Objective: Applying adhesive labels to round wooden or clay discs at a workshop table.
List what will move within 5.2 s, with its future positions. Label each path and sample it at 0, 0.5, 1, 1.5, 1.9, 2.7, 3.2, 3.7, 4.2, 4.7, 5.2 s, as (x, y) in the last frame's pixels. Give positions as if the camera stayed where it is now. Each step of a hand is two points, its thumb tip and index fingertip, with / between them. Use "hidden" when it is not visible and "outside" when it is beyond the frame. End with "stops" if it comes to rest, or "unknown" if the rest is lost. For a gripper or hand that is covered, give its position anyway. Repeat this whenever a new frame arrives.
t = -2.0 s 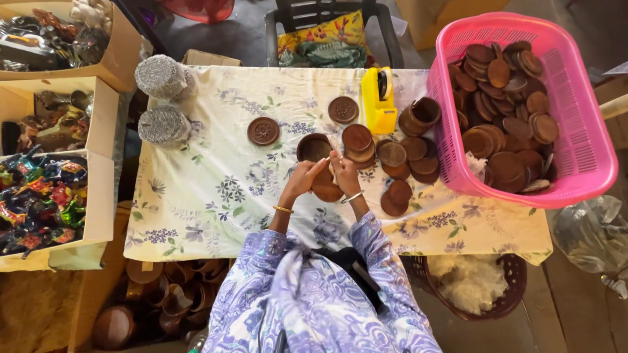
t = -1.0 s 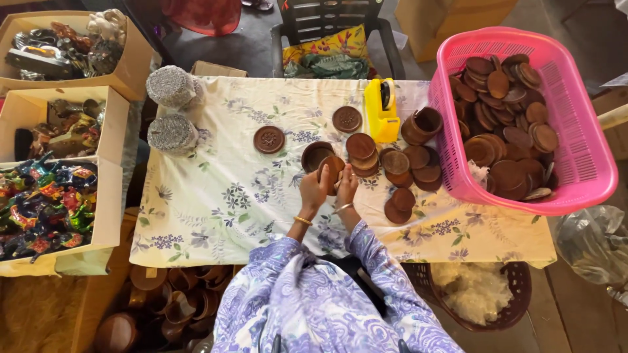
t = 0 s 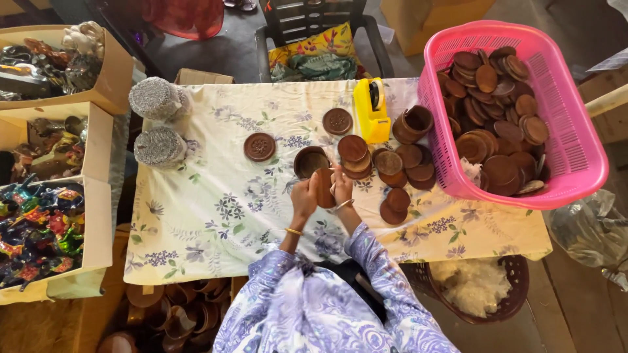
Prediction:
plain brown wooden disc: (324, 187) (324, 200) (319, 201) (315, 197) (316, 198) (326, 201) (315, 177) (303, 183) (303, 181) (307, 186) (314, 175)
small pale wiping cloth: (333, 183) (329, 181) (322, 181) (321, 173) (320, 174) (322, 173) (321, 184) (302, 173) (299, 166) (309, 165) (304, 168)
left hand: (318, 175)/(319, 186) (320, 178)/(322, 186) (316, 179)/(318, 184) (316, 180)/(317, 187) (316, 180)/(321, 184) (327, 182)/(325, 190) (301, 173)/(306, 182) (290, 178)/(298, 179) (287, 175)/(297, 172) (297, 177)/(315, 173) (283, 172)/(308, 166)
right hand: (336, 166)/(331, 180) (326, 171)/(326, 186) (321, 173)/(319, 184) (321, 172)/(320, 184) (324, 169)/(321, 182) (331, 164)/(329, 181) (330, 168)/(322, 180) (306, 183)/(308, 166) (298, 187)/(299, 162) (309, 173)/(307, 156) (296, 187)/(301, 164)

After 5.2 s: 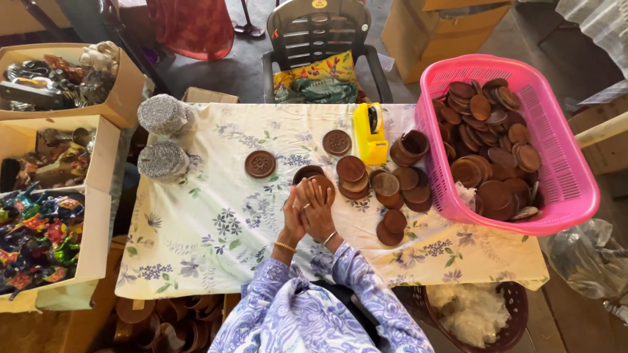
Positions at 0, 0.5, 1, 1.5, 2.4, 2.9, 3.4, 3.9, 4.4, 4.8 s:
plain brown wooden disc: (320, 191) (317, 198) (314, 203) (312, 209) (309, 188) (312, 187) (309, 187) (306, 187) (296, 187) (296, 187)
plain brown wooden disc: (350, 169) (350, 169) (350, 169) (350, 169) (350, 169) (350, 169) (350, 169) (352, 176) (345, 185) (307, 206)
small pale wiping cloth: (311, 183) (306, 185) (309, 183) (324, 196) (338, 218) (347, 209) (346, 170) (348, 176) (366, 174) (318, 198)
left hand: (289, 187)/(314, 182) (301, 192)/(318, 192) (296, 193)/(316, 189) (305, 195)/(318, 201) (315, 202)/(319, 188) (322, 209)/(318, 192) (319, 206)/(318, 192) (316, 206)/(317, 191) (326, 194)/(320, 176) (301, 186)/(329, 182)
right hand: (302, 202)/(308, 180) (301, 198)/(300, 183) (303, 201)/(307, 178) (319, 198)/(324, 188) (340, 205)/(338, 212) (344, 201)/(343, 207) (337, 175)/(355, 158) (343, 184)/(353, 170) (350, 182)/(355, 177) (315, 209)/(322, 189)

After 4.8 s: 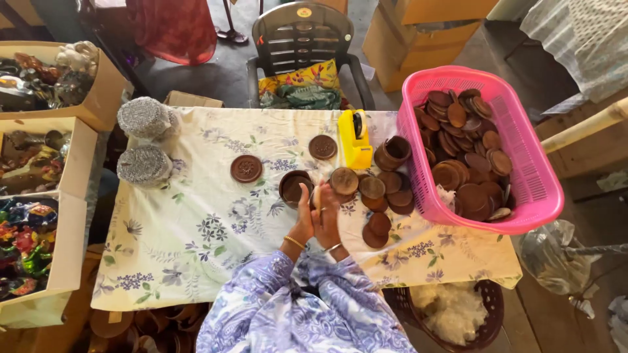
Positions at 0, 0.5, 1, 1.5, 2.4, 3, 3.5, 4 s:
plain brown wooden disc: (314, 199) (306, 204) (297, 201) (299, 203) (303, 205) (300, 212) (304, 217) (307, 211)
small pale wiping cloth: (318, 195) (305, 201) (373, 272) (301, 179) (299, 188) (312, 201) (315, 203) (314, 192)
left hand: (299, 184)/(325, 181) (290, 182)/(324, 184) (280, 180)/(306, 182) (293, 180)/(324, 181) (299, 188)/(307, 188) (305, 204)/(307, 192) (307, 207)/(310, 199) (299, 188)/(308, 190)
right hand: (315, 206)/(322, 186) (310, 208)/(314, 189) (375, 267)/(375, 269) (302, 193)/(304, 170) (313, 206)/(307, 198) (314, 207)/(314, 199) (317, 200)/(320, 192) (311, 203)/(311, 183)

